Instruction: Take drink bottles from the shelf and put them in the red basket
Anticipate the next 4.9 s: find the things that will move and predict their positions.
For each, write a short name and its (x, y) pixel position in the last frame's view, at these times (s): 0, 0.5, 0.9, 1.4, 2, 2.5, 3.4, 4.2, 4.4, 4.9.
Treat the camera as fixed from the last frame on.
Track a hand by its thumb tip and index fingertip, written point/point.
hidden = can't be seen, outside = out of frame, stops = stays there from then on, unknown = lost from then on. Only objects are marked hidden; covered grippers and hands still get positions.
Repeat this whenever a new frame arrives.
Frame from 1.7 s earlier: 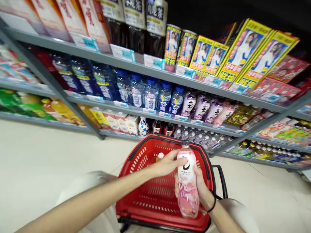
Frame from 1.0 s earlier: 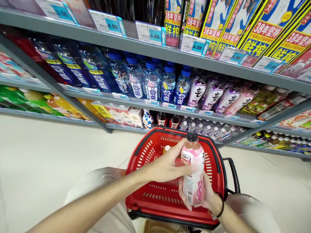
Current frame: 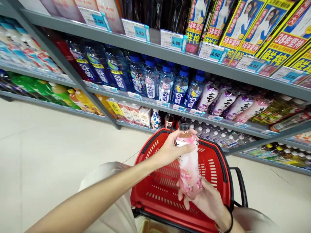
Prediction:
pink drink bottle with black cap: (189, 163) (188, 162) (189, 165) (188, 166) (184, 162) (185, 168) (182, 169) (181, 165) stops
left hand: (197, 147)/(196, 135) (198, 147)/(195, 140) (199, 147)/(195, 145) (182, 129)/(196, 141) (176, 123)/(190, 135) (180, 126)/(190, 138) (176, 124)/(187, 138) (174, 124)/(185, 138) (175, 125)/(186, 139) (173, 123)/(183, 136)
right hand: (200, 177)/(186, 179) (193, 187)/(191, 173) (196, 191)/(188, 176) (202, 180)/(186, 178) (201, 179)/(189, 181) (201, 179)/(186, 180) (200, 190)/(191, 189) (198, 182)/(186, 181) (197, 184)/(187, 178) (198, 180)/(185, 182)

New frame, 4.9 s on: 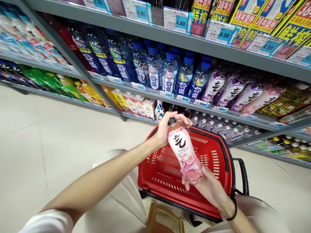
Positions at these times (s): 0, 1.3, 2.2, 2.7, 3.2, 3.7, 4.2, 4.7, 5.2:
left hand: (177, 111)/(186, 124) (175, 110)/(184, 124) (174, 108)/(184, 124) (175, 110)/(183, 125) (173, 108)/(183, 123) (175, 109)/(184, 126) (173, 107)/(183, 123) stops
right hand: (200, 166)/(188, 168) (200, 169)/(196, 151) (203, 170)/(194, 164) (204, 169)/(195, 157) (204, 168)/(196, 156) (194, 180)/(194, 158) (204, 164)/(191, 160) (203, 173)/(195, 156) (200, 168)/(192, 160)

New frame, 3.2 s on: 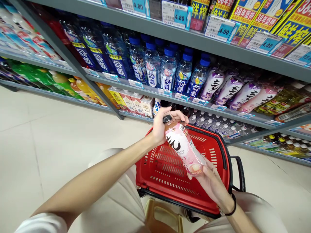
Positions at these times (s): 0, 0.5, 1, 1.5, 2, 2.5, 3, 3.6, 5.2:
pink drink bottle with black cap: (184, 146) (184, 149) (183, 150) (184, 152) (182, 150) (183, 150) (179, 151) (181, 154) (181, 152)
left hand: (171, 105)/(181, 121) (173, 106)/(183, 123) (172, 105)/(182, 121) (171, 105)/(181, 122) (170, 103)/(180, 121) (169, 103)/(179, 122) (168, 102)/(179, 122) (171, 105)/(182, 127) (182, 114)/(188, 130)
right hand: (202, 166)/(195, 154) (193, 178)/(193, 156) (202, 162)/(190, 158) (201, 170)/(193, 154) (198, 166)/(191, 158) (205, 159)/(193, 151) (197, 173)/(192, 155) (187, 183)/(192, 161) unknown

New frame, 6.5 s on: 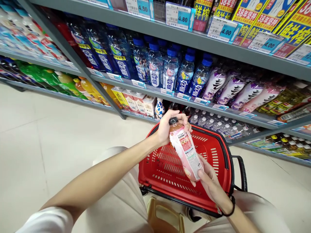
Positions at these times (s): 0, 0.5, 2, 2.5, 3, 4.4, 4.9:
pink drink bottle with black cap: (186, 150) (184, 152) (185, 154) (193, 155) (198, 151) (190, 147) (190, 147)
left hand: (179, 110)/(185, 125) (180, 111)/(186, 126) (183, 114)/(189, 130) (195, 144)/(195, 148) (201, 151)/(199, 148) (168, 143)/(166, 145) (159, 145)/(162, 146)
right hand: (198, 171)/(194, 155) (190, 177)/(192, 159) (189, 176)/(191, 158) (193, 168)/(196, 153) (211, 172)/(211, 164) (257, 115)/(261, 111) (259, 98)/(262, 98)

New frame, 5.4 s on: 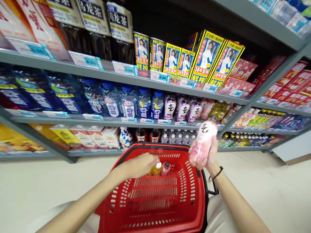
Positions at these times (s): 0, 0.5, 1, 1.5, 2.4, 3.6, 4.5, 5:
pink drink bottle with black cap: (203, 144) (167, 182) (155, 168) (161, 179) (157, 182) (152, 167) (148, 170) (148, 171)
left hand: (163, 158)/(164, 164) (166, 160)/(168, 153) (159, 151)/(157, 146) (162, 170)/(160, 150) (156, 175)/(157, 156) (155, 156)/(154, 143) (135, 138)/(152, 142) (135, 138)/(152, 142)
right hand: (212, 137)/(191, 140) (174, 165)/(151, 187) (163, 177)/(155, 181) (170, 175)/(153, 203) (168, 180)/(148, 209) (166, 184)/(154, 188) (164, 179)/(151, 191) (162, 190)/(157, 187)

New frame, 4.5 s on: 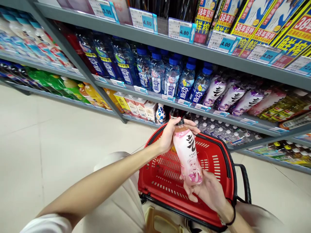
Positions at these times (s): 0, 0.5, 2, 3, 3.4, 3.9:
left hand: (182, 117)/(195, 126) (181, 117)/(195, 126) (176, 113)/(189, 122) stops
right hand: (201, 168)/(186, 174) (198, 179)/(191, 172) (197, 176)/(191, 170) (196, 179)/(188, 171) (200, 183)/(192, 176) (200, 179)/(189, 176)

